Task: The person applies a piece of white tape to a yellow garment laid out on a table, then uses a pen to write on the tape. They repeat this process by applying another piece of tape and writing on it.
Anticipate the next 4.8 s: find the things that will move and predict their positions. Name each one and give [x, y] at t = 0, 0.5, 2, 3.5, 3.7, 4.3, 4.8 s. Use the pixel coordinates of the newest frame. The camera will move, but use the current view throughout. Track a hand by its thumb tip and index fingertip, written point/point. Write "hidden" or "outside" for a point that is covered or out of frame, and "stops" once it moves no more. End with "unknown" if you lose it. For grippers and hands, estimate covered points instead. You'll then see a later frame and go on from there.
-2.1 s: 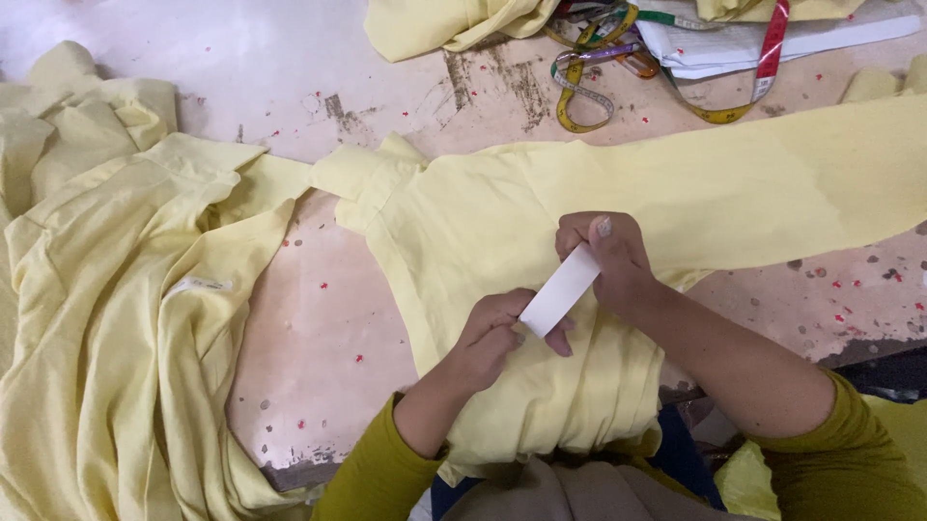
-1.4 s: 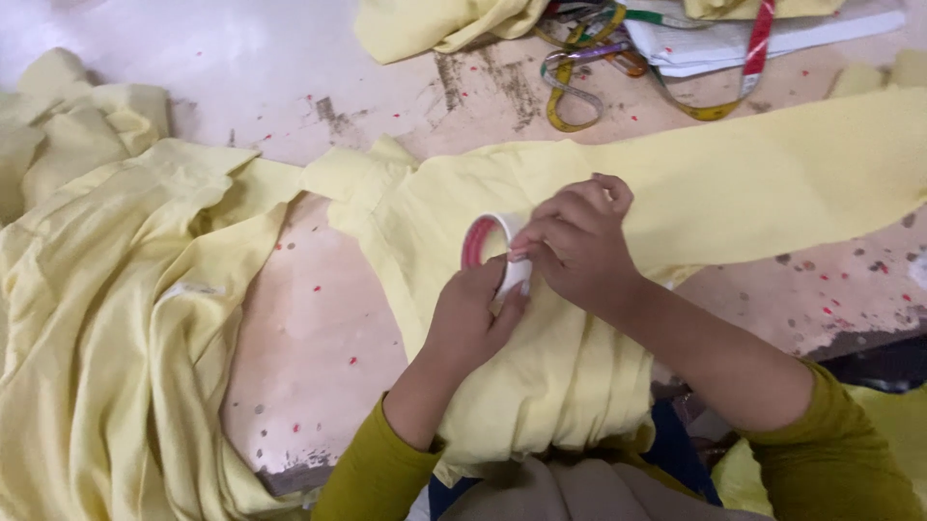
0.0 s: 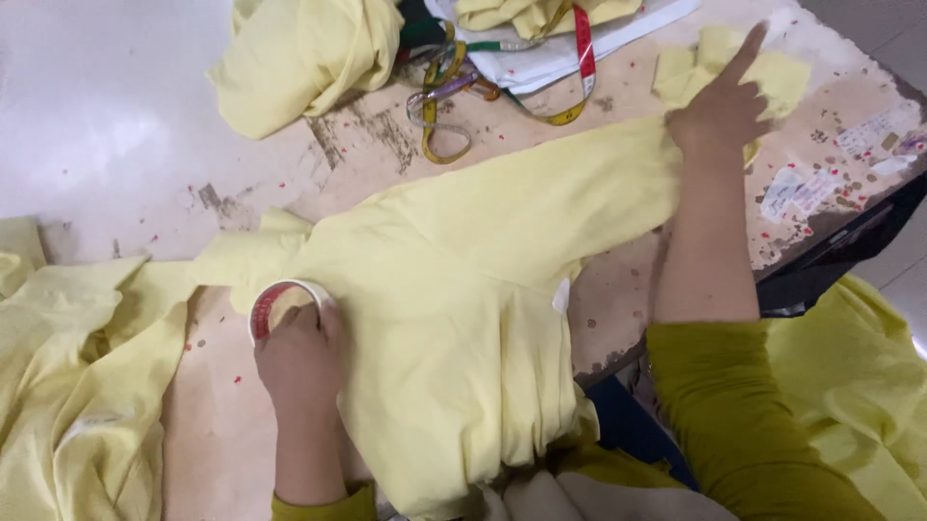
yellow long-sleeved shirt: [449, 318] [460, 334] [446, 329] [437, 327] [436, 319] [434, 325] [442, 319]
short piece of white tape: hidden [513, 67] [422, 306] [434, 170] [450, 258] hidden hidden
left hand: [326, 308]/[320, 331] [383, 309]/[368, 290] [363, 297]/[399, 319] [386, 297]/[382, 300] [395, 303]/[381, 308] [409, 311]/[401, 310] [367, 318]/[361, 301]
right hand: [667, 107]/[766, 17] [507, 171]/[495, 116] [443, 319]/[437, 326] [457, 226]/[451, 158] [445, 253]/[444, 204] [416, 300]/[420, 274] [454, 284]/[444, 210]

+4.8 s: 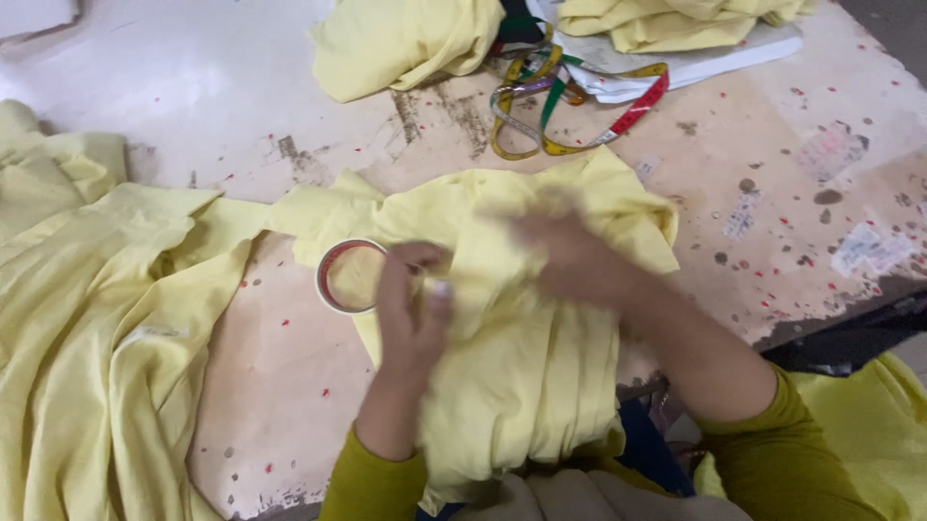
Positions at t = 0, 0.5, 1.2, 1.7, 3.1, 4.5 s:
white tape roll with red core: [355, 275] [382, 244] [516, 302] [517, 282] [444, 269] [256, 324]
left hand: [443, 276]/[436, 261] [401, 258]/[397, 262] [498, 315]/[523, 328] [493, 329]/[514, 321] [458, 309]/[451, 317] [403, 385]/[378, 317]
right hand: [517, 266]/[521, 193] [512, 255]/[508, 193] [522, 258]/[516, 283] [542, 216]/[518, 247] [522, 262]/[530, 272] [498, 266]/[496, 260]

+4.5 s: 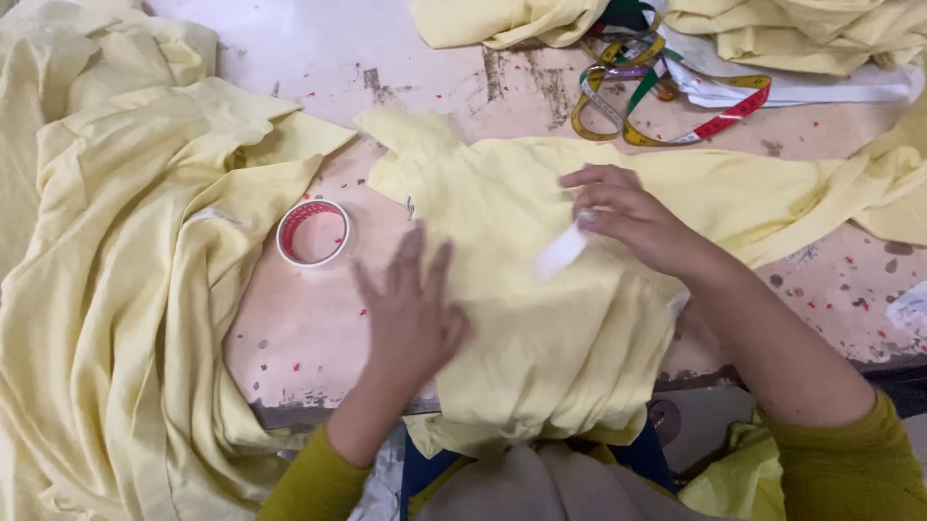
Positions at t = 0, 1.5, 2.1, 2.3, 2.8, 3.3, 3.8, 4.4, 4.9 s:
yellow long-sleeved shirt: [539, 260] [536, 219] stops
purple pen with silver ornament: [626, 72] hidden [569, 208] [583, 215] [574, 223] [580, 225] stops
white tape label strip: [562, 250] [512, 259] stops
left hand: [453, 316]/[447, 246] [517, 282]/[519, 238] [519, 282]/[515, 226] stops
right hand: [576, 223]/[573, 219] [652, 65]/[671, 38] [505, 234]/[521, 224] [499, 248]/[525, 244] [508, 256]/[527, 251] [512, 251]/[530, 247] [512, 245]/[531, 242] stops

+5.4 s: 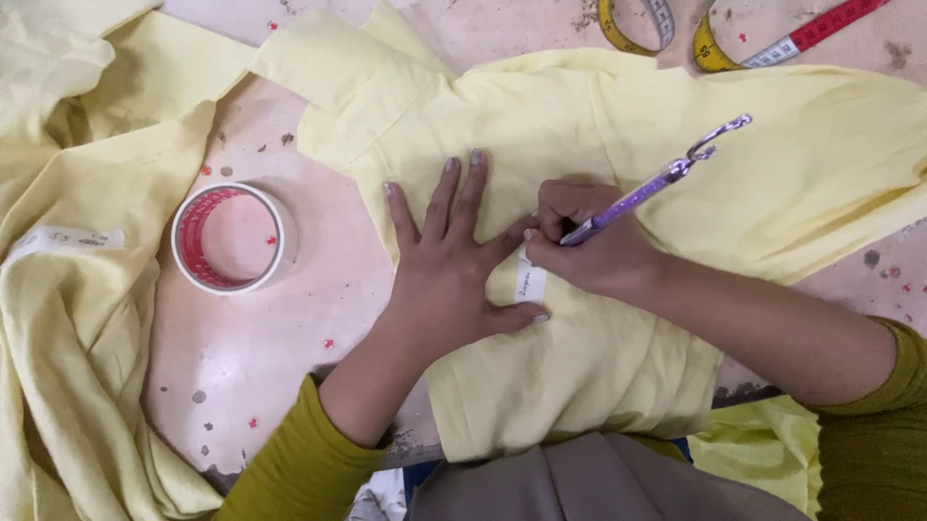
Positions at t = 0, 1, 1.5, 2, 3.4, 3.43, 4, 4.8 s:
purple pen with silver ornament: [642, 194] [647, 211] [650, 207] [680, 184] [667, 183] [668, 184] [704, 260] [650, 253]
left hand: [548, 315]/[536, 221] [550, 316]/[537, 218] [551, 314]/[537, 218] [552, 315]/[542, 212] [549, 314]/[540, 209] [548, 314]/[540, 209] [544, 325]/[538, 212] [548, 337]/[541, 211]
right hand: [534, 234]/[573, 242] [541, 224]/[578, 238] [543, 221]/[581, 233] [547, 205]/[585, 217] [552, 202]/[581, 214] [553, 201]/[581, 214] [544, 264]/[588, 264] [544, 281]/[577, 282]

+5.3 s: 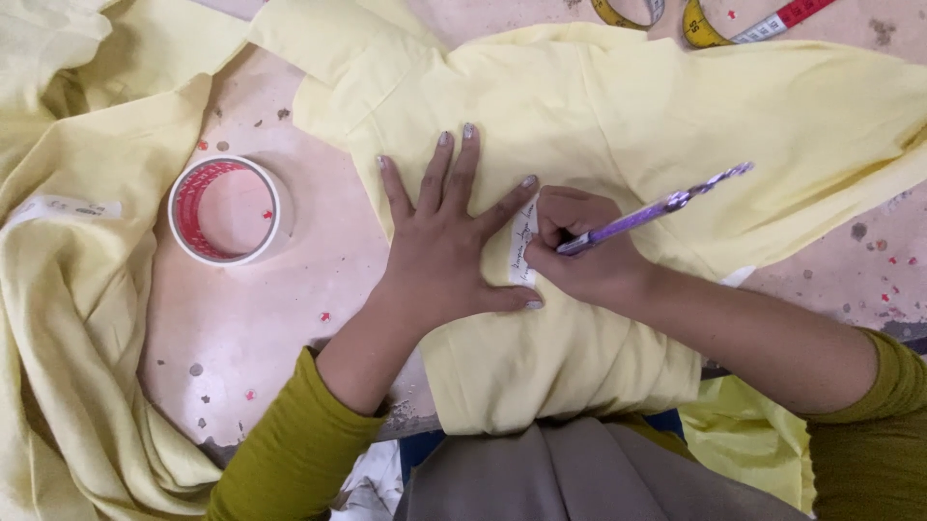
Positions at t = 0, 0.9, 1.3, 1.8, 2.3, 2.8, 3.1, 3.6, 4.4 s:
purple pen with silver ornament: [645, 214] [644, 194] [639, 203] [637, 208] [637, 205] [636, 211] [640, 206] [689, 193] [647, 197]
right hand: [539, 241]/[570, 244] [543, 236]/[575, 238] [537, 245]/[569, 245] [535, 248]/[567, 247] [536, 244]/[568, 245] [537, 244]/[568, 246] [540, 240]/[571, 241] [528, 215]/[572, 212] [537, 223]/[570, 229]

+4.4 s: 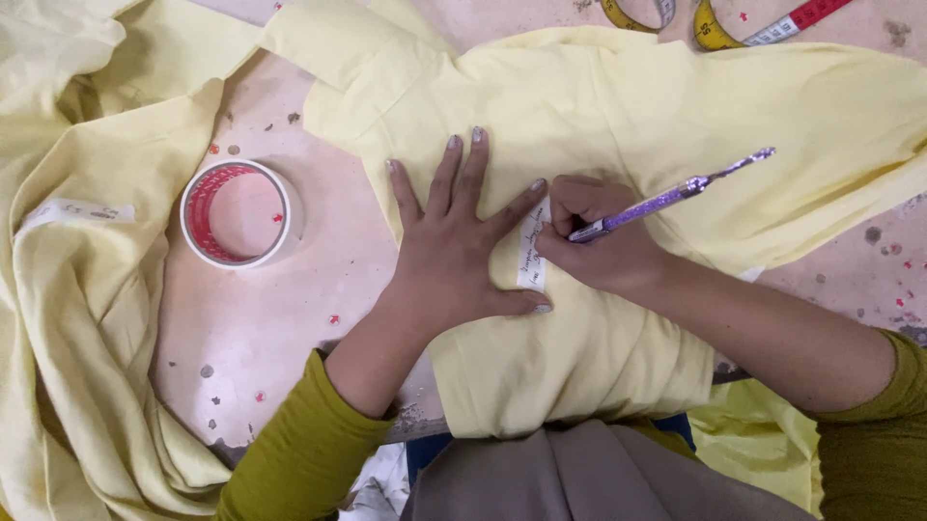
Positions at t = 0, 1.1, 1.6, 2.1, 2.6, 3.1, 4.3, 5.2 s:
white tape roll with red core: [239, 214] [239, 214] [239, 214] [239, 214] [248, 211] [198, 184] [630, 258] [636, 260]
purple pen with silver ornament: [659, 201] [668, 192] [667, 193] [717, 143] outside outside stops
left hand: [553, 308]/[541, 184] [555, 309]/[542, 185] [555, 310]/[543, 186] [555, 314]/[545, 187] [292, 208]/[278, 182] [249, 209]/[231, 202] [605, 317]/[654, 283] [602, 357]/[655, 336]
right hand: [547, 226]/[580, 233] [556, 210]/[586, 220] [559, 205]/[589, 214] [594, 169]/[630, 180] [708, 8]/outside [512, 234]/outside [683, 169]/[652, 229] [715, 156]/[648, 209]

